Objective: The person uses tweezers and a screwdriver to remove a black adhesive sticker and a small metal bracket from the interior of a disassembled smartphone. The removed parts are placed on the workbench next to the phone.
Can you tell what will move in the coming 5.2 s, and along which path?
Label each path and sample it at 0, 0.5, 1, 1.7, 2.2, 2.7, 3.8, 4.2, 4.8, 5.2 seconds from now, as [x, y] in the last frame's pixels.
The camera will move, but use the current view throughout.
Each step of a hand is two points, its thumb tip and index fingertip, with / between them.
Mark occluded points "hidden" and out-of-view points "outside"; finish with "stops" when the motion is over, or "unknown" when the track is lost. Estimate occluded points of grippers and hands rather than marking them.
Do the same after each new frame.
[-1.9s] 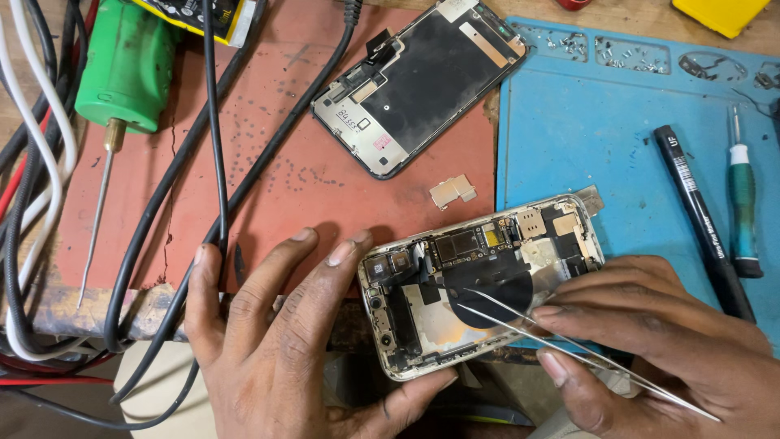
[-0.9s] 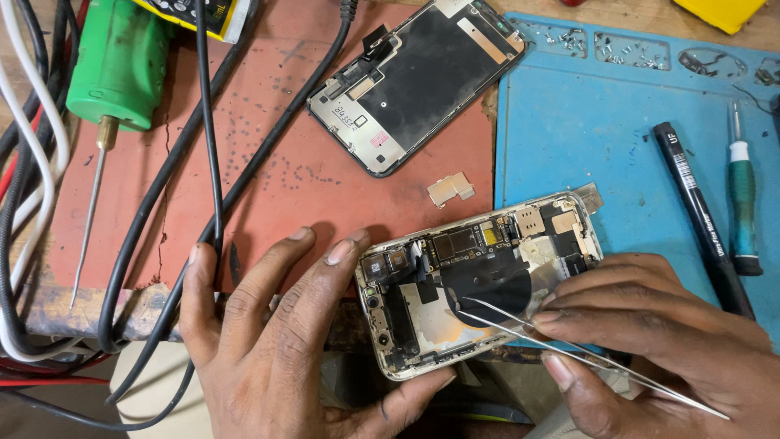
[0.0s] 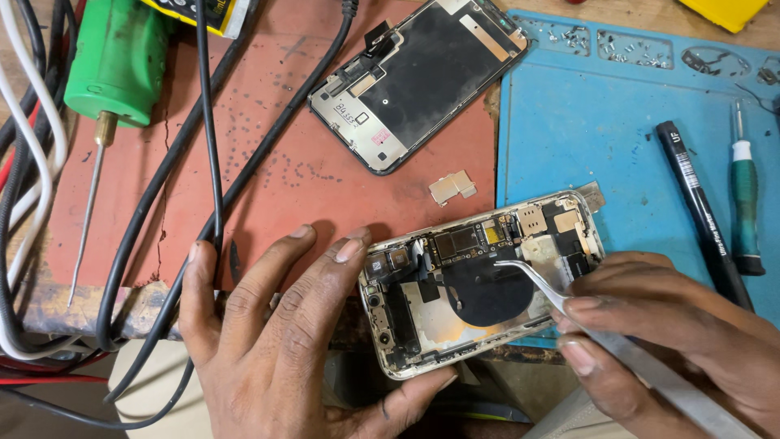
curved metal tweezers: [628, 350] [612, 369] [610, 368] [624, 365] [630, 405] outside outside [706, 411] [680, 344] [645, 350]
left hand: [442, 363]/[337, 246] [443, 363]/[340, 246] [447, 358]/[344, 244] [446, 363]/[345, 247] [470, 405]/[407, 301] [481, 414]/[458, 420] [497, 418]/[462, 419] [431, 401]/[412, 379] [374, 433]/[370, 438] [480, 380]/[350, 264]
right hand: [576, 352]/[575, 309] [545, 371]/[539, 325] [543, 356]/[539, 316] [567, 361]/[555, 326] [569, 402]/[559, 366] outside/[567, 433] outside/[595, 422] [741, 399]/[709, 355] [745, 347]/[693, 328] [602, 359]/[600, 297]

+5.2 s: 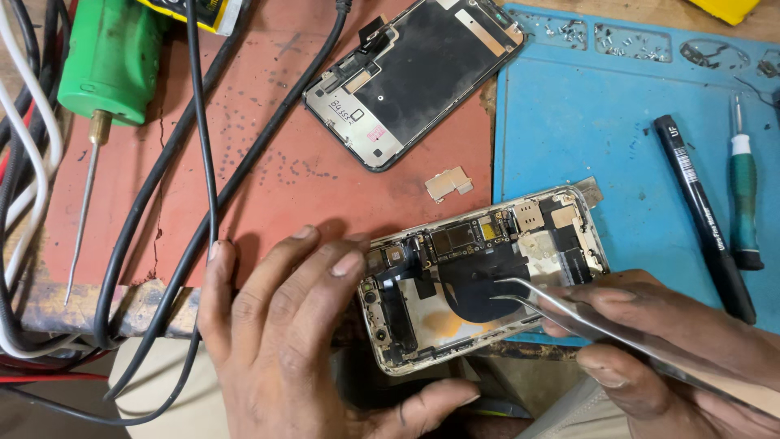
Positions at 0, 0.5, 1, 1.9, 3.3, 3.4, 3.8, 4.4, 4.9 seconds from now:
curved metal tweezers: [640, 345] [537, 388] [523, 400] [539, 395] [502, 401] [503, 404] [721, 230] [628, 269] [624, 269]
left hand: [474, 375]/[344, 261] [447, 356]/[299, 244] [452, 367]/[292, 245] [454, 367]/[296, 245] [438, 363]/[346, 252] [440, 368]/[345, 252] stops
right hand: [598, 354]/[595, 293] [494, 386]/[511, 337] [484, 391]/[498, 355] [478, 368]/[491, 358] [466, 404]/[480, 370] [476, 400]/[496, 381] [676, 314]/[705, 274] [635, 316]/[621, 271] [739, 239]/[723, 255]

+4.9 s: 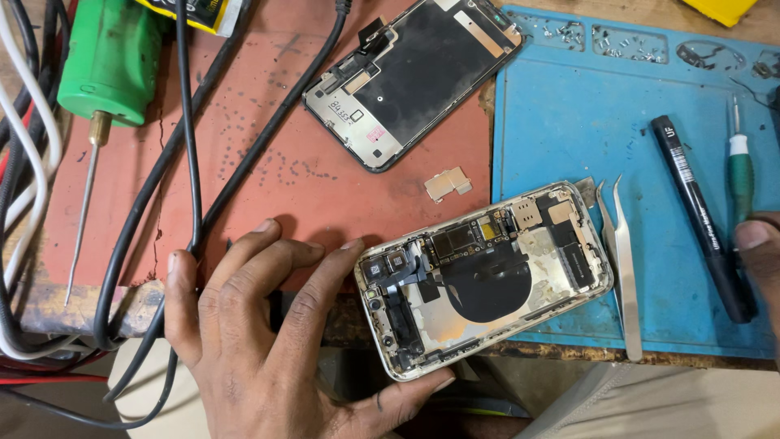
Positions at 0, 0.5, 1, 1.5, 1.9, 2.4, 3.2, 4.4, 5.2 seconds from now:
curved metal tweezers: [623, 268] [623, 268] [623, 251] [711, 237] outside stops
green-handled precision screwdriver: [741, 183] outside [707, 166] [741, 213] [762, 241] outside outside outside outside
opened smartphone body: [483, 280] [484, 282] [471, 304] [495, 313] [499, 309] [500, 305] stops
left hand: [441, 367]/[340, 255] [435, 371]/[347, 252] [436, 363]/[325, 278] [444, 391]/[358, 276] [446, 384]/[364, 266] [443, 380]/[359, 253] [457, 377]/[390, 282] [465, 372]/[359, 312] [462, 371]/[363, 328]
right hand: [735, 238]/[719, 254] [745, 237]/[729, 241] [631, 273]/[679, 224] [736, 253]/[761, 229] [756, 264]/[761, 249] outside/[766, 278] [695, 271]/[694, 239] [711, 275]/[710, 231] [700, 278]/[696, 254]

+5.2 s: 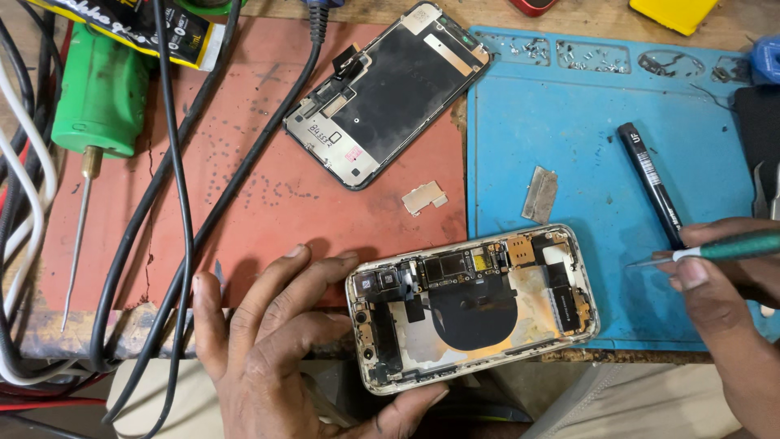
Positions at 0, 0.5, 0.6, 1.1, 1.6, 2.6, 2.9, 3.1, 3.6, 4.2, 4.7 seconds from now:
green-handled precision screwdriver: [737, 248] [677, 322] [589, 347] [502, 350] [492, 342] [484, 349] [483, 347] [484, 348] [469, 360] [492, 332] [631, 316]
left hand: [439, 377]/[343, 340] [442, 380]/[409, 316] [445, 385]/[412, 314] [442, 380]/[411, 315] [444, 375]/[410, 311] [440, 378]/[399, 308] [438, 379]/[397, 306] [439, 378]/[399, 303] [439, 379]/[401, 312] [443, 369]/[407, 312] [449, 366]/[419, 304]
right hand: [671, 276]/[668, 253] [606, 336]/[605, 290] [584, 332]/[604, 255] [505, 349]/[479, 304] [488, 354]/[459, 299] [490, 358]/[453, 297] [491, 357]/[455, 297] [485, 358]/[451, 294] [472, 392]/[465, 307] [497, 379]/[467, 292] [551, 317]/[513, 263]

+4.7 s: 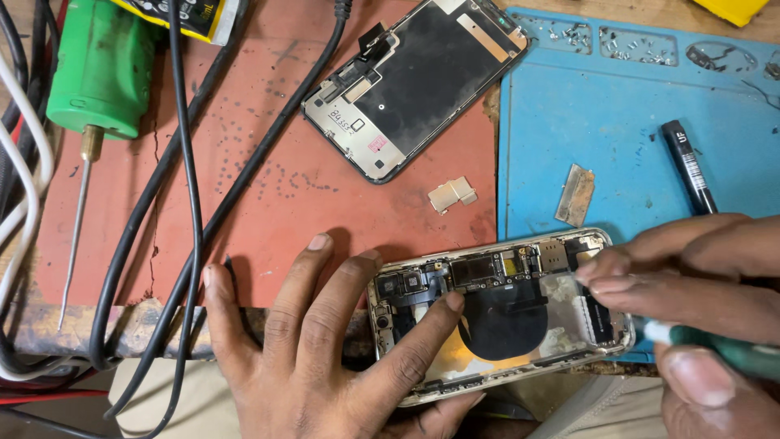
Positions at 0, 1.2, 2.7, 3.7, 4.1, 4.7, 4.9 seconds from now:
green-handled precision screwdriver: [713, 346] [640, 331] [529, 383] [624, 315] [625, 322] [616, 334] [612, 342]
left hand: [479, 381]/[450, 313] [500, 378]/[452, 297] [483, 385]/[405, 317] [493, 379]/[391, 303] [492, 385]/[423, 317] [495, 386]/[406, 288] [497, 384]/[408, 286]
right hand: [611, 340]/[563, 275] [568, 325]/[556, 299] [501, 376]/[498, 342] [564, 323]/[551, 288] [550, 315]/[535, 277] [565, 339]/[545, 286] [552, 346]/[531, 292]

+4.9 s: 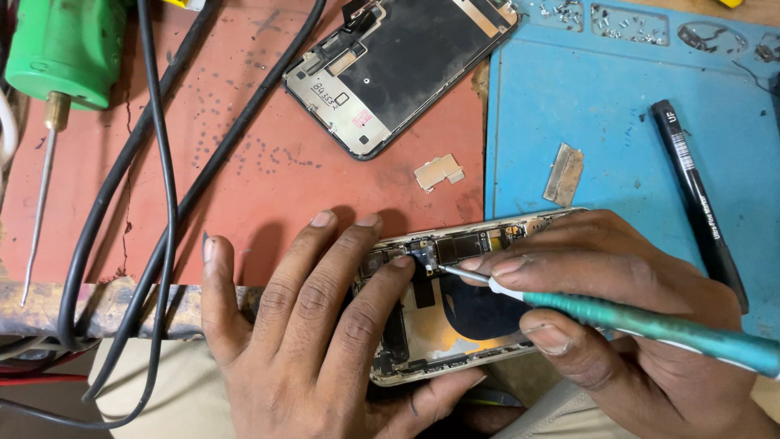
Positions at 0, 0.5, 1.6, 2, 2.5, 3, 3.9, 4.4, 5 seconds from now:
green-handled precision screwdriver: [595, 312] [595, 312] [614, 296] [617, 303] [657, 300] [681, 318] [763, 156] [679, 152] [679, 152]
left hand: [479, 360]/[390, 262] [477, 360]/[389, 252] [486, 338]/[394, 245] [470, 357]/[434, 239] [469, 370]/[431, 257] [459, 361]/[439, 250] [474, 379]/[451, 249] [468, 375]/[403, 255] [456, 381]/[397, 255]
right hand: [534, 318]/[514, 265] [519, 312]/[503, 263] [519, 294]/[509, 251] [525, 292]/[515, 249] [580, 299]/[565, 256] [603, 300]/[584, 251] [727, 183]/[719, 191] [532, 314]/[489, 253] [482, 318]/[458, 262]

